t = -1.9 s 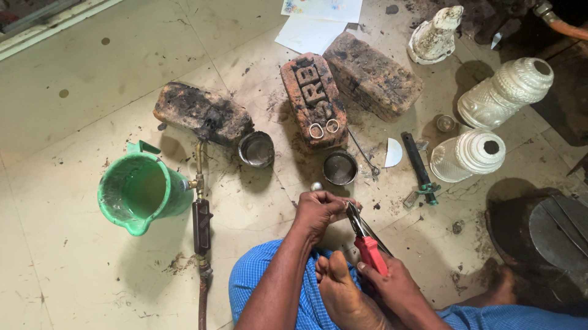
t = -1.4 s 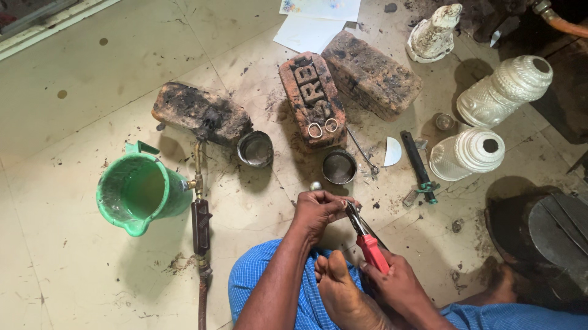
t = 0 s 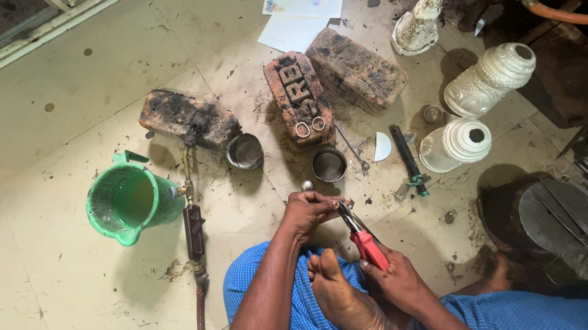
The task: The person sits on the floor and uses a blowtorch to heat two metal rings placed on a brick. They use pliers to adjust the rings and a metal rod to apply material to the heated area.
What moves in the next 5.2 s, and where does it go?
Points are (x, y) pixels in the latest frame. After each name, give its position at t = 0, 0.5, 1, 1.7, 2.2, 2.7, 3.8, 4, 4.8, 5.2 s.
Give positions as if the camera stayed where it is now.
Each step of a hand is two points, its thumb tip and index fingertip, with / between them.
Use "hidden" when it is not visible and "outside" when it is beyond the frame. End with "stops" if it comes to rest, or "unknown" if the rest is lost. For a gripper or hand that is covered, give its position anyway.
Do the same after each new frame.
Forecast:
red-handled pliers: (360, 237) (360, 238) (356, 236) (359, 235) (360, 234) (389, 230) (406, 223) (415, 203) stops
left hand: (334, 203)/(327, 203) (334, 202)/(329, 203) (332, 200)/(330, 201) (329, 195)/(330, 199) (334, 198)/(336, 198) (334, 203)/(338, 196) (219, 222)/(196, 211) (200, 231)/(166, 228) (439, 176)/(427, 160) (396, 177)/(386, 160)
right hand: (363, 266)/(365, 257) (363, 266)/(363, 249) (359, 266)/(360, 246) (364, 267)/(362, 245) (366, 258)/(360, 258) (388, 254)/(395, 239) (398, 254)/(418, 215) (384, 256)/(378, 233) unknown

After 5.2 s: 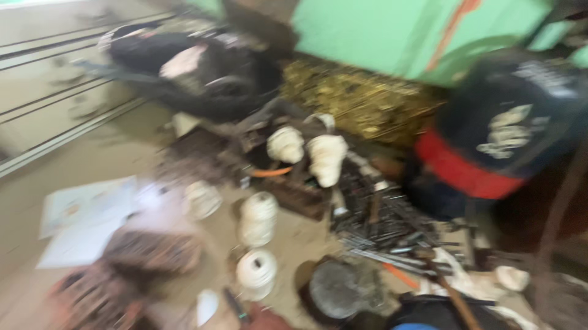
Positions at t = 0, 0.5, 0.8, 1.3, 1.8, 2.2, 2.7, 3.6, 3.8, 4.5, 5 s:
left hand: (249, 303)/(237, 291) outside outside outside outside outside outside outside outside outside outside

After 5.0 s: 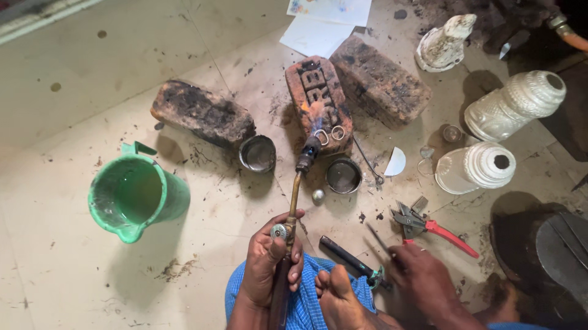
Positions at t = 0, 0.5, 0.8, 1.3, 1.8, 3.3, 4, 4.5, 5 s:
metal tweezers: (382, 244) (392, 224) (381, 193) (351, 186) (397, 204) (379, 224) (376, 223) stops
left hand: (277, 240)/(301, 213) (243, 226)/(291, 207) (252, 226)/(295, 208) (257, 222)/(298, 208) stops
right hand: (392, 267)/(392, 251) (404, 243)/(403, 225) (399, 211)/(396, 197) (370, 190)/(369, 193) (417, 225)/(416, 210) (400, 242)/(396, 226) (395, 238)/(389, 227) stops

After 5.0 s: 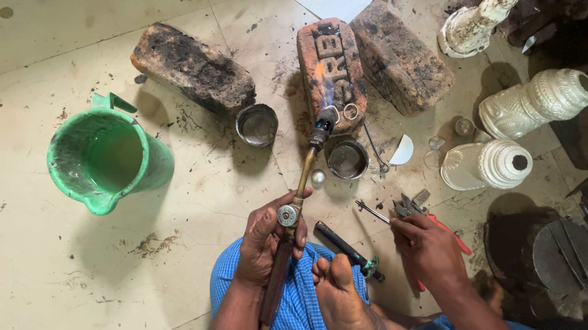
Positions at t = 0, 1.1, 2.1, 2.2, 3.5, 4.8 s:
metal tweezers: (379, 215) (357, 132) (356, 132) (357, 132) (384, 215) (370, 219)
right hand: (397, 235)/(393, 221) (374, 148)/(372, 139) (373, 147)/(373, 139) (373, 147)/(373, 139) (402, 238)/(402, 223) (387, 237)/(386, 224)

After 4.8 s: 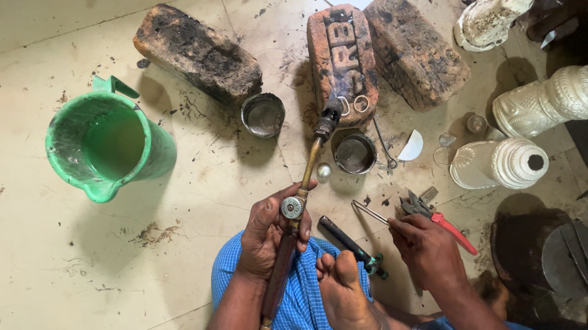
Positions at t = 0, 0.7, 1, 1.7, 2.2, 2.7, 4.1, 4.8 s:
metal tweezers: (376, 215) (377, 194) (387, 204) (375, 213) (375, 214) (403, 138) (387, 118) (387, 120)
right hand: (393, 234)/(392, 221) (397, 213)/(396, 199) (405, 228)/(403, 211) (396, 232)/(391, 219) (397, 233)/(391, 220) (428, 161)/(424, 149) (411, 135)/(407, 124) (410, 136)/(406, 125)

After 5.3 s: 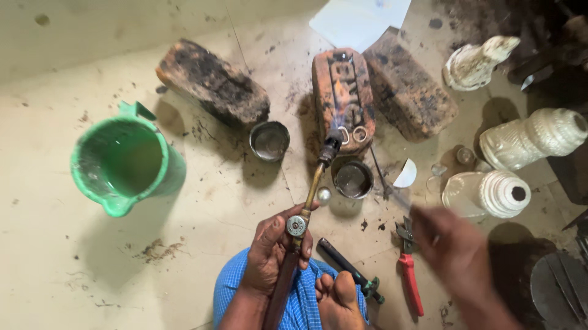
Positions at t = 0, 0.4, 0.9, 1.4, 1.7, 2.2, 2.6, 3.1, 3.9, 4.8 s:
brass blowtorch with dark handle: (299, 226) (294, 242) (298, 254) stops
metal tweezers: (401, 198) (376, 247) (382, 254) (386, 259) (385, 262) (385, 262) (385, 263) (385, 264) (317, 226) (330, 240)
left hand: (277, 218)/(315, 206) (306, 256)/(307, 232) (306, 270)/(310, 246) (308, 268)/(312, 247) (308, 269)/(311, 247) (308, 272)/(311, 247) (307, 273)/(309, 248) (306, 269)/(309, 246) (313, 270)/(314, 254) (310, 274)/(310, 265)
right hand: (416, 229)/(415, 211) (389, 267)/(391, 254) (392, 275)/(394, 262) (396, 284)/(398, 269) (396, 286)/(398, 270) (396, 287)/(399, 270) (395, 289)/(399, 271) (394, 291)/(398, 275) (310, 277)/(305, 248) (304, 274)/(290, 260)

